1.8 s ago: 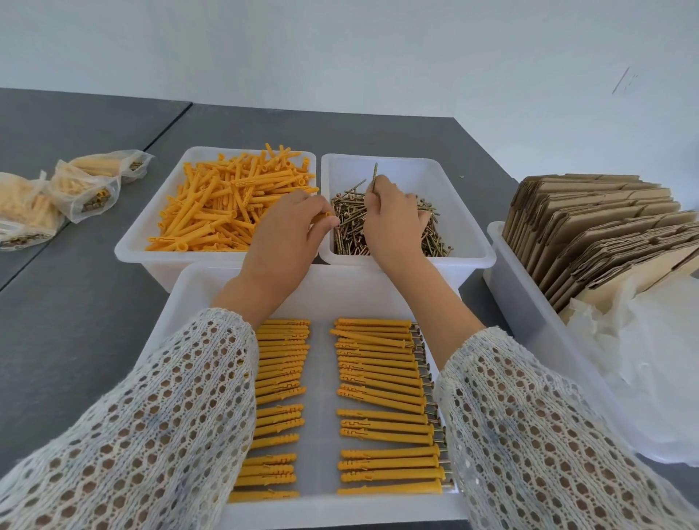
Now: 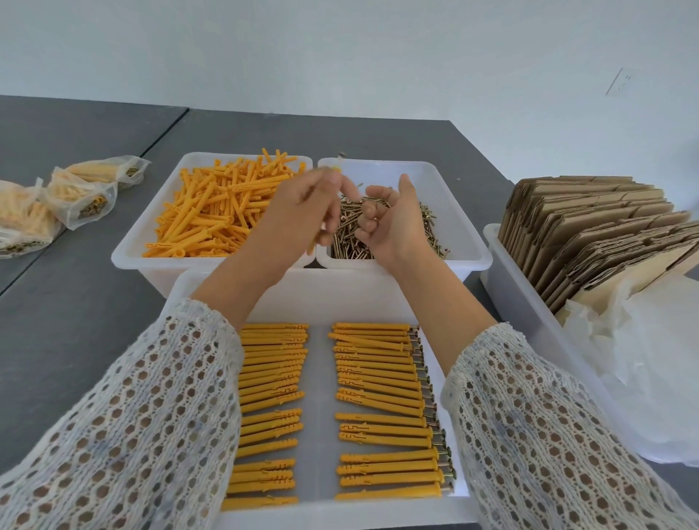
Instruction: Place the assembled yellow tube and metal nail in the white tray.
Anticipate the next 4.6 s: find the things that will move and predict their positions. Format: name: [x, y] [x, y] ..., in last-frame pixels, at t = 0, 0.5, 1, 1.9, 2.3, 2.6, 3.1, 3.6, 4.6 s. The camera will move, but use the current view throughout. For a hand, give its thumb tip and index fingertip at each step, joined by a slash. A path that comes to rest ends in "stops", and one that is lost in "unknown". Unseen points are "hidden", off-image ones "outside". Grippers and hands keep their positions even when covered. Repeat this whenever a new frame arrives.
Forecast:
yellow plastic tube: [324, 226] [384, 437] [385, 484] stops
metal nail: [341, 160] [445, 449] [445, 484] stops
yellow plastic tube: hidden hidden hidden [299, 231] [309, 214] [307, 216] [309, 202] [309, 214] [317, 216]
metal nail: hidden hidden hidden hidden hidden hidden hidden [337, 212] [365, 186]
left hand: [338, 175]/[359, 203] [407, 445]/[404, 444] [423, 376]/[417, 381] [295, 237]/[295, 229] [299, 206]/[308, 210] [310, 209]/[302, 222] [307, 202]/[304, 218] [322, 213]/[311, 225] [320, 211]/[324, 224]
right hand: [399, 181]/[368, 196] [388, 200]/[382, 198] [379, 209]/[369, 211] [363, 251]/[358, 260] [377, 239]/[361, 246] [386, 241]/[375, 242] [396, 230]/[381, 230] [343, 216]/[341, 202] [360, 187]/[338, 203]

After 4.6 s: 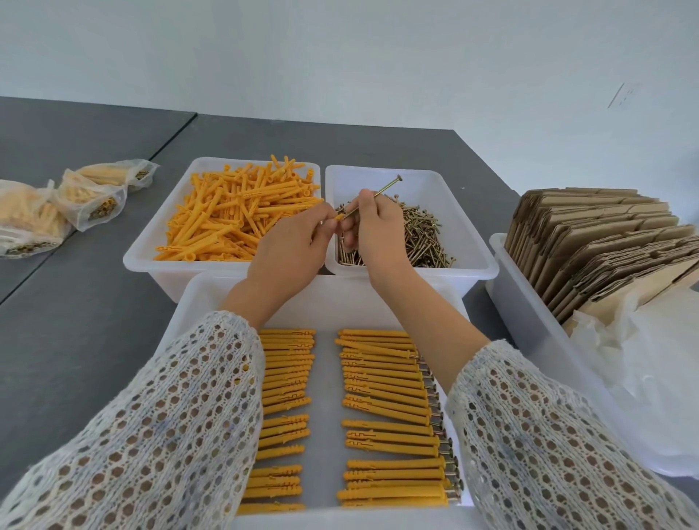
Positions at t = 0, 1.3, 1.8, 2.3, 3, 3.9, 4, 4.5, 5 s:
yellow plastic tube: [327, 223] [339, 220] [345, 225] [348, 226] [323, 201] [404, 338] [413, 353] [376, 340] [376, 340]
metal nail: [375, 195] [386, 207] [396, 211] [409, 209] [347, 169] [420, 338] [427, 355] [420, 344] [420, 344]
left hand: [329, 217]/[333, 230] [338, 222]/[327, 222] [340, 232]/[333, 231] [343, 233]/[336, 232] [319, 200]/[324, 203] [392, 343]/[395, 339] [395, 338]/[402, 333] [369, 248]/[357, 271] [302, 242]/[294, 224]
right hand: [369, 195]/[347, 211] [395, 204]/[375, 211] [400, 206]/[379, 210] [408, 202]/[383, 202] [367, 181]/[346, 185] [409, 222]/[396, 215] [408, 221]/[395, 215] [378, 255]/[385, 257] [368, 252]/[374, 250]

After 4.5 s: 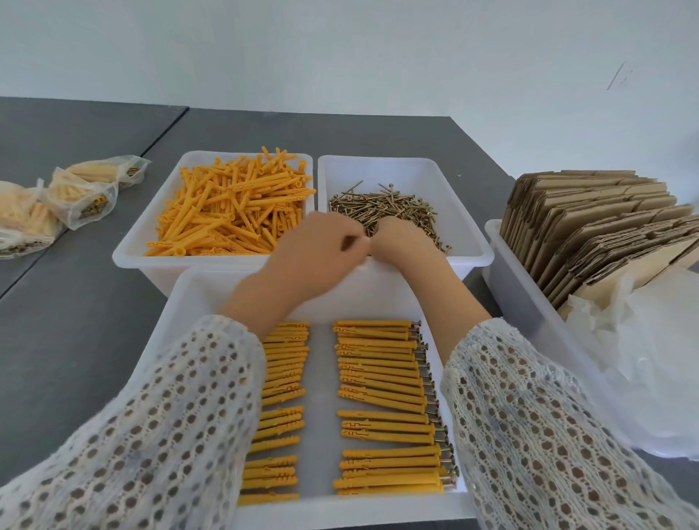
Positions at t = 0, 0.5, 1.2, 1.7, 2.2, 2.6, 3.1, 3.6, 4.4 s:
yellow plastic tube: hidden hidden hidden [296, 218] [289, 210] [280, 200] [299, 209] [308, 222] [315, 206]
left hand: [361, 237]/[349, 261] [294, 234]/[286, 216] [283, 226]/[301, 220] [299, 213]/[298, 210] [294, 208]/[290, 234] [268, 181]/[286, 192] [290, 210]/[296, 203] [299, 219]/[309, 214] [306, 205]/[305, 226]
right hand: [373, 245]/[379, 247] [362, 242]/[368, 240] [376, 245]/[383, 255] [376, 248]/[380, 251] [382, 240]/[387, 247] [387, 223]/[389, 228] [376, 239]/[387, 250] [373, 247]/[380, 253] [351, 233]/[349, 241]

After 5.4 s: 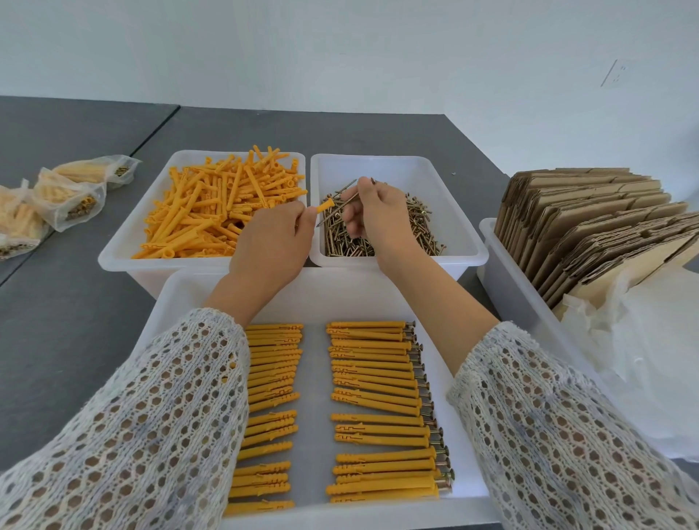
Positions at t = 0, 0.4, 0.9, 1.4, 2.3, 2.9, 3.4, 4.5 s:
yellow plastic tube: [320, 208] [322, 210] [321, 209] [321, 210] [326, 200] [370, 333] [391, 312] [386, 325]
metal nail: [354, 195] [362, 193] [362, 195] [357, 194] [343, 176] [401, 299] [406, 306] [410, 325]
left hand: [311, 202]/[303, 233] [311, 203]/[301, 233] [311, 203]/[302, 234] [313, 204]/[303, 235] [323, 204]/[338, 219] [386, 321]/[379, 335] [388, 309]/[376, 310] [397, 295]/[378, 294]
right hand: [365, 182]/[344, 201] [376, 186]/[357, 194] [369, 190]/[354, 195] [353, 192]/[338, 199] [384, 206]/[364, 202] [392, 208]/[379, 198] [387, 209]/[373, 199] [369, 212]/[353, 219]

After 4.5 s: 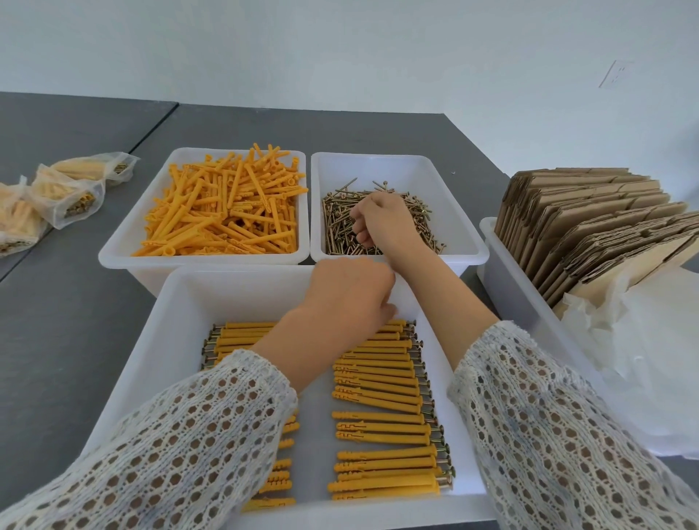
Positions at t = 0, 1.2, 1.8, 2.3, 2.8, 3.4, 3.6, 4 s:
yellow plastic tube: hidden hidden hidden hidden [310, 205] [300, 198] [293, 201] [297, 205]
metal nail: hidden hidden hidden hidden [345, 175] [320, 204] stops
left hand: [397, 293]/[379, 293] [279, 236]/[283, 251] [272, 195]/[274, 214] [272, 193]/[276, 205] [304, 205]/[303, 217] [299, 205]/[297, 207] stops
right hand: [370, 210]/[354, 218] [342, 237]/[351, 249] [360, 231]/[355, 229] [360, 223]/[340, 218] [359, 201]/[350, 178] [338, 206]/[320, 202] [341, 205]/[324, 202] [342, 207]/[330, 209]

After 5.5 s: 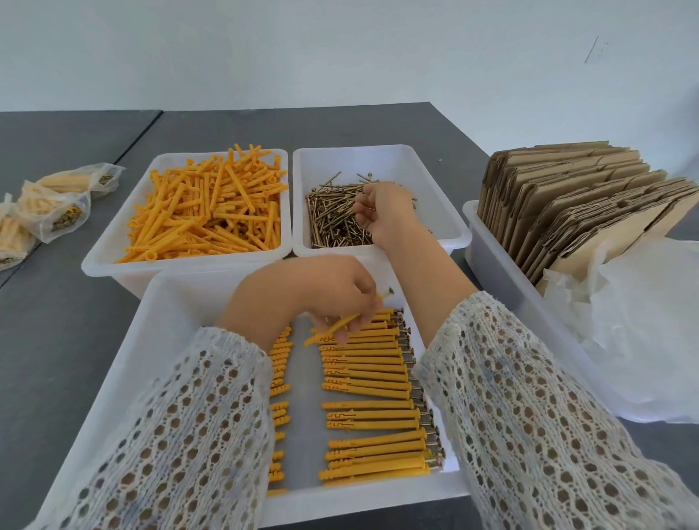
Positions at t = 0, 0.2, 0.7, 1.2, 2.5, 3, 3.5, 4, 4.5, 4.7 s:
yellow plastic tube: [342, 322] [348, 334] [393, 333] [352, 327] stops
metal nail: [387, 294] [396, 312] [407, 328] [397, 322] stops
yellow plastic tube: hidden hidden hidden hidden hidden hidden [287, 195] [289, 215] [289, 194] [278, 187]
left hand: [377, 301]/[363, 320] [382, 321]/[368, 320] [390, 349]/[381, 329] [383, 262]/[367, 284] [260, 231]/[273, 229] [259, 215]/[260, 212] [279, 199]/[293, 186] [305, 202]/[298, 219] [287, 193]/[284, 196] [279, 188]/[274, 196]
right hand: [377, 208]/[363, 193] [372, 208]/[360, 193] [367, 203]/[354, 193] [360, 217]/[361, 221] [359, 212]/[354, 216] [373, 213]/[355, 205] [368, 192]/[353, 187] [331, 180]/[340, 196] [356, 216]/[337, 208] [357, 217]/[337, 213]

